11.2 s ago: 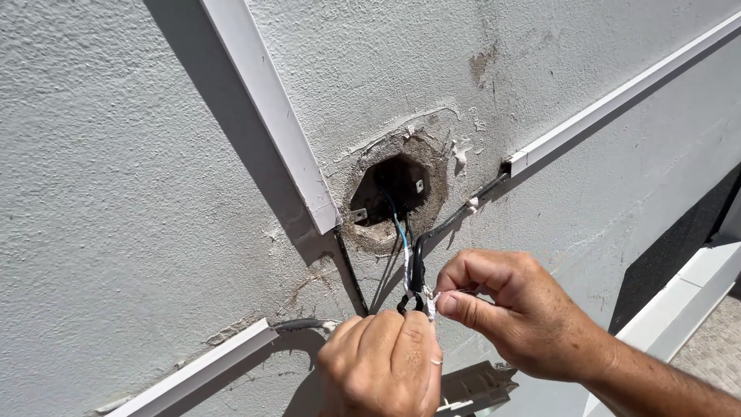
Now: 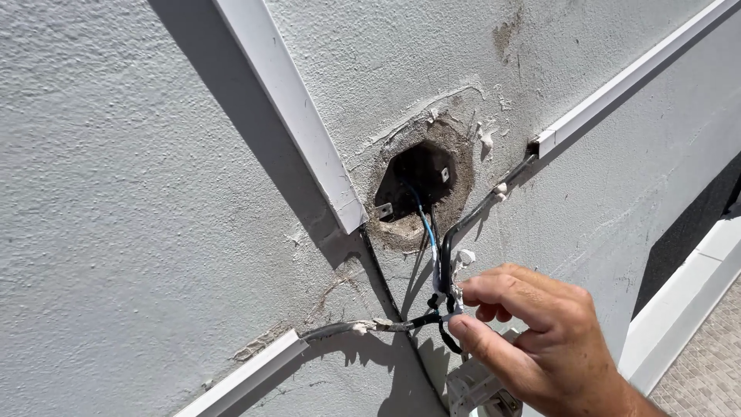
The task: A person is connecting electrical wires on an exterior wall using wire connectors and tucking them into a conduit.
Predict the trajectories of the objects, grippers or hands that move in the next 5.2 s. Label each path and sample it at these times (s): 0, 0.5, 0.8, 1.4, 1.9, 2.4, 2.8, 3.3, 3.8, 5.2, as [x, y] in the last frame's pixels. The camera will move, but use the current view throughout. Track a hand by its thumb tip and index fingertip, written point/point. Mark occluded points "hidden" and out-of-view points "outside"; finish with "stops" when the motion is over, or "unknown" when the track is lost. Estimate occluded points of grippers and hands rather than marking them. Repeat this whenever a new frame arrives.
black, blue and white wire bundle: [443, 284] [450, 274] stops
right hand: [453, 319]/[462, 302] [456, 308]/[461, 307] [467, 307]/[473, 317] [467, 316]/[473, 327] [476, 312]/[472, 319] [472, 315]/[475, 326] [476, 319]/[467, 318] [479, 314]/[466, 308] [459, 319]/[475, 319] [477, 320]/[470, 324]

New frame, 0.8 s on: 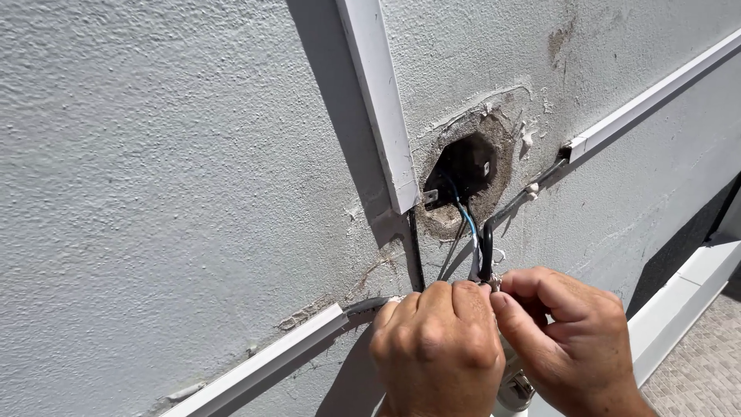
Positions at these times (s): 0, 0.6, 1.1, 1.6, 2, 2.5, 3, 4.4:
left hand: [471, 277]/[467, 320] [451, 277]/[463, 319] [494, 296]/[484, 287] [504, 302]/[488, 290] [500, 293]/[490, 329] [497, 282]/[489, 333] [485, 284]/[478, 318] [494, 289]/[482, 296]
right hand: [499, 295]/[503, 305] [501, 303]/[503, 314] [510, 300]/[504, 307] [507, 302]/[507, 313] [508, 306]/[498, 306] [511, 302]/[496, 297] [493, 305]/[508, 306] [511, 307]/[501, 311]

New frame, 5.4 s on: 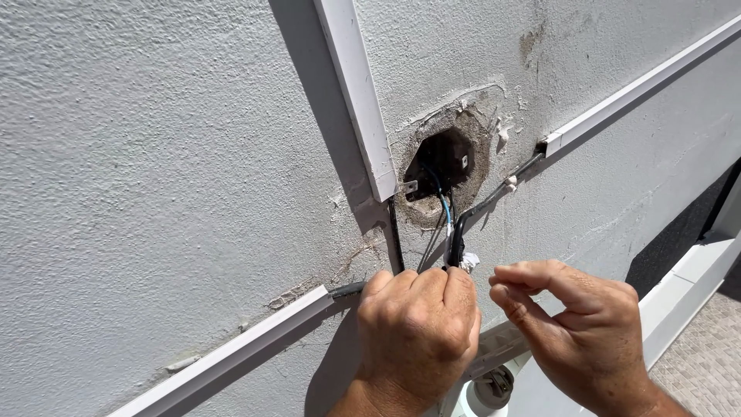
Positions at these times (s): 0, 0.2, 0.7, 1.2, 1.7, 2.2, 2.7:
crumpled white tape scrap: [468, 263] [471, 263] [471, 265] [471, 265] [468, 267] outside outside
left hand: [448, 283]/[448, 315] [452, 288]/[451, 315] [454, 293]/[453, 317] [455, 288]/[452, 317] [450, 287]/[452, 317] [399, 415]/outside outside
right hand: [494, 291]/[497, 284] [500, 286]/[500, 271] [480, 261]/[488, 282] [479, 256]/[491, 280] [477, 269]/[489, 292] [615, 335]/[600, 324] outside

